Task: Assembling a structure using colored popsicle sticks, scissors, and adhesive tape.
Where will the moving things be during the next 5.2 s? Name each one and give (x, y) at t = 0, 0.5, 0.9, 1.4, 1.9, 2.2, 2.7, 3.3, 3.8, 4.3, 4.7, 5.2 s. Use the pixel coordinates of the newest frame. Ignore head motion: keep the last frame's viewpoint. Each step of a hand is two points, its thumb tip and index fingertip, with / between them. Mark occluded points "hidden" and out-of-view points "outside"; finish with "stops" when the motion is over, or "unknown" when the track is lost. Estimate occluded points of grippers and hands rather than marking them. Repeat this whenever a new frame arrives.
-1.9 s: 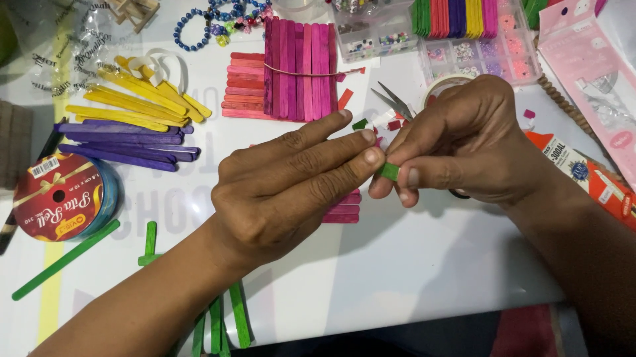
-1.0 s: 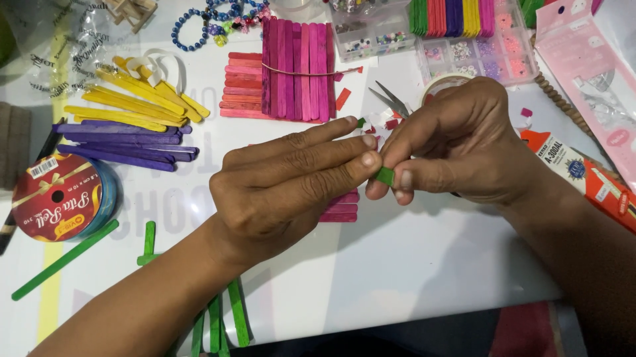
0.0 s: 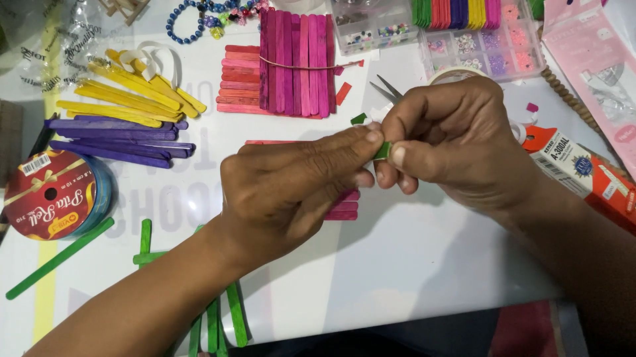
trimmed green popsicle stick: (382, 152) (367, 147) (359, 151) (340, 137) (300, 104) (256, 64) (312, 108) (334, 124) (347, 111) (359, 92) (398, 44) (390, 67)
white tape backing strip: hidden (372, 151) (366, 156) (363, 152) (359, 141) (414, 132) hidden hidden hidden hidden hidden hidden
pink and orange popsicle stick panel: (336, 203) (336, 203) (336, 203) (336, 203) (336, 203) (336, 203) (336, 203) (336, 203) (336, 203) (336, 203) (336, 203) (277, 184)
left hand: (343, 156)/(368, 140) (362, 161)/(367, 136) (355, 163)/(360, 137) (332, 139)/(331, 115) (250, 86)/(263, 62) (195, 44)/(208, 23) (276, 87)/(283, 68) (294, 86)/(293, 92) (296, 89)/(293, 106) (303, 94)/(315, 86) (288, 247)/(263, 180) (221, 162)/(263, 162)
right hand: (384, 155)/(386, 153) (375, 147)/(380, 146) (370, 153)/(378, 155) (376, 154)/(380, 159) (385, 158)/(393, 161) (449, 143)/(445, 149) (466, 94)/(482, 100) (364, 149)/(373, 152) (375, 128)/(401, 106) (385, 93)/(406, 92) (433, 51)/(446, 47) (420, 74)/(433, 59)

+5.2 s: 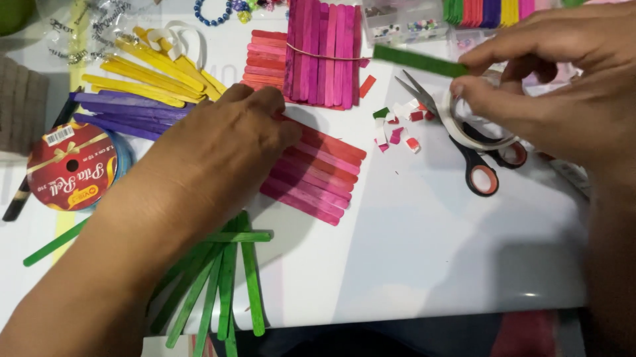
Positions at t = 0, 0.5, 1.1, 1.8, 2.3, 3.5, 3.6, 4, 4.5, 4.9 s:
trimmed green popsicle stick: (420, 61) (402, 106) (356, 192) (344, 170) (308, 267) (333, 201) (335, 201) (335, 212) stops
pink and orange popsicle stick panel: (305, 168) (322, 179) (260, 177) (247, 160) (243, 152) (279, 144) (280, 146) (277, 145) (276, 148) (267, 139)
left hand: (242, 146)/(283, 149) (299, 167)/(309, 155) (282, 179)/(287, 182) (279, 208)/(266, 193) (278, 203)/(273, 188) (307, 176)/(311, 171) (307, 176)/(312, 172) (297, 175)/(308, 179) (308, 209)/(304, 188) (314, 172)/(308, 181)
right hand: (450, 70)/(466, 55) (428, 102)/(435, 88) (385, 185)/(378, 163) (366, 161)/(356, 149) (333, 241)/(332, 235) (360, 175)/(360, 175) (360, 176)/(364, 174) (359, 186)/(362, 184) stops

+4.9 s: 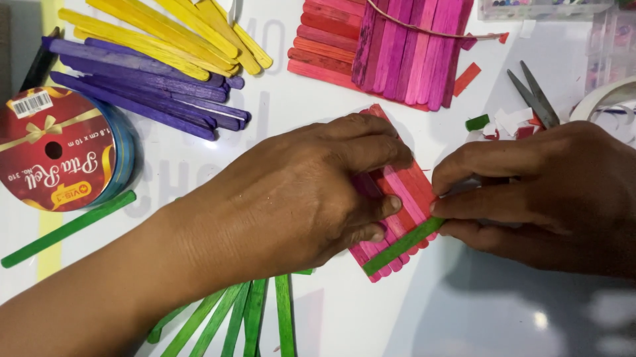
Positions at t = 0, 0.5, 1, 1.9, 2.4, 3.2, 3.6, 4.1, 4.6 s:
left hand: (407, 213)/(384, 211) (391, 217)/(369, 223) (398, 208)/(360, 225) (401, 206)/(369, 218) (400, 205)/(366, 217) (376, 195)/(361, 218) (394, 197)/(375, 211) (397, 197)/(402, 225) (406, 203)/(399, 228)
right hand: (441, 218)/(437, 212) (443, 224)/(437, 216) (442, 212)/(449, 212) (437, 218)/(437, 209) (441, 207)/(454, 215) (451, 197)/(444, 209) (459, 202)/(459, 211) (470, 189)/(470, 214) (492, 187)/(457, 213)

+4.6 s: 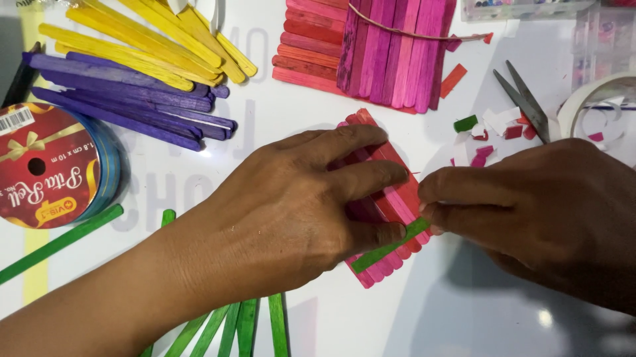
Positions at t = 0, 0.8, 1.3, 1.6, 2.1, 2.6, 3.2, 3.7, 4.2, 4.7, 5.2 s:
trimmed green popsicle stick: (392, 245) (395, 241) (400, 239) (393, 242) (407, 233) (405, 233) (402, 248) (399, 262) (439, 242) hidden hidden
pink and orange popsicle stick panel: (373, 201) (369, 196) (373, 196) (371, 194) (370, 193) (372, 187) (368, 187) (376, 223) (399, 209) (465, 195) (418, 208)
left hand: (391, 206)/(385, 232) (381, 211)/(380, 223) (359, 217)/(390, 225) (379, 221)/(395, 217) (409, 241)/(399, 229) (397, 224)/(372, 241) (371, 260)/(369, 259) (325, 286)/(417, 200) (368, 235)/(371, 228) (374, 248)/(375, 193) (404, 201)/(393, 221)
right hand: (479, 188)/(444, 215) (473, 187)/(455, 214) (462, 197)/(449, 197) (427, 211)/(453, 218) (421, 220)/(453, 225) (420, 216)/(466, 222) (413, 217)/(473, 224) (506, 145)/(535, 133) (473, 264)/(421, 182) (489, 205)/(495, 190) (470, 190)/(468, 181)

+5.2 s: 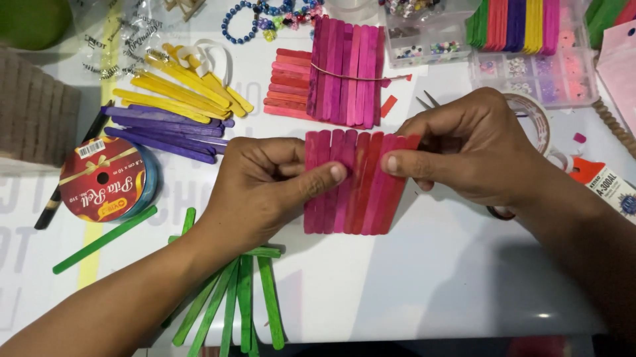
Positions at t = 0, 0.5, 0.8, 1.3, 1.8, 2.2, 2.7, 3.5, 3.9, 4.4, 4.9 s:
pink and orange popsicle stick panel: (356, 181) (356, 173) (351, 177) (464, 42) (464, 37) (477, 34) (498, 25) (390, 102) (383, 137) (348, 188) (363, 180)
magenta popsicle stick panel: (346, 73) (346, 73) (346, 73) (346, 73) (355, 76) (349, 67) (336, 79) (378, 158) (370, 180) (318, 200) (320, 192)
red popsicle stick panel: (290, 84) (290, 84) (290, 84) (290, 84) (290, 84) (290, 84) (290, 84) (290, 84) (290, 84) (290, 84) (319, 89)
left hand: (341, 172)/(337, 187) (339, 187)/(335, 175) (343, 197)/(347, 178) (309, 116)/(284, 76) (352, 69)/(312, 22) (354, 64)/(339, 57) (315, 71)/(302, 80) (355, 171)/(349, 155) (348, 182)/(349, 166) (298, 198)/(299, 190) (303, 180)/(303, 182)
right hand: (389, 170)/(390, 166) (377, 182)/(384, 162) (367, 190)/(365, 172) (482, 44)/(488, 41) (470, 63)/(478, 53) (490, 46)/(496, 31) (531, 19)/(536, 1) (415, 135)/(410, 117) (399, 150)/(395, 132) (418, 128)/(407, 80) (342, 108)/(351, 69)

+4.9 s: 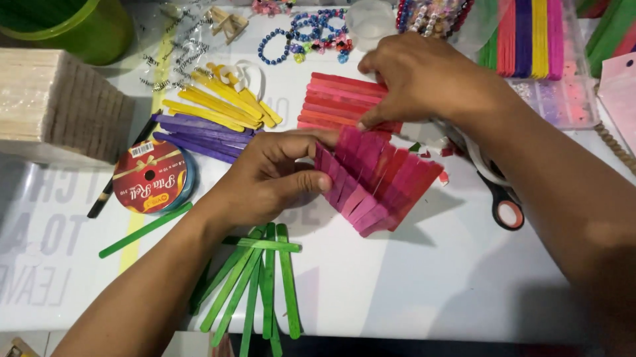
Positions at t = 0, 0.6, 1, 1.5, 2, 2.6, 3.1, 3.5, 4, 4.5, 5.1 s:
pink and orange popsicle stick panel: (388, 180) (389, 173) (389, 173) (389, 173) (389, 173) (389, 173) (389, 173) (396, 176) (406, 184) (404, 185) (414, 169)
magenta popsicle stick panel: (348, 192) (328, 157) (325, 178) (323, 176) (323, 179) (328, 190) (322, 192) (321, 190) (307, 180) (309, 179) (309, 185)
red popsicle stick panel: (348, 105) (400, 85) (425, 118) (399, 138) (405, 151) (372, 150) (362, 149) (366, 146) (353, 143) (350, 143) (342, 128)
left hand: (335, 181)/(334, 183) (329, 141)/(348, 138) (327, 250)/(354, 102) (358, 237)/(335, 98) (355, 239)/(335, 104) (369, 265)/(331, 109) (364, 252)/(331, 126) (362, 248)/(325, 123) (352, 224)/(306, 106) (354, 223)/(320, 117) (359, 233)/(320, 117)
right hand: (364, 123)/(374, 89) (411, 88)/(425, 66) (449, 116)/(464, 100) (434, 140)/(447, 129) (415, 175)/(420, 145) (384, 169)/(395, 149) (419, 187)/(417, 122) (422, 176)/(424, 132) (425, 131)/(422, 100) (408, 168)/(407, 146) (430, 146)/(427, 118)

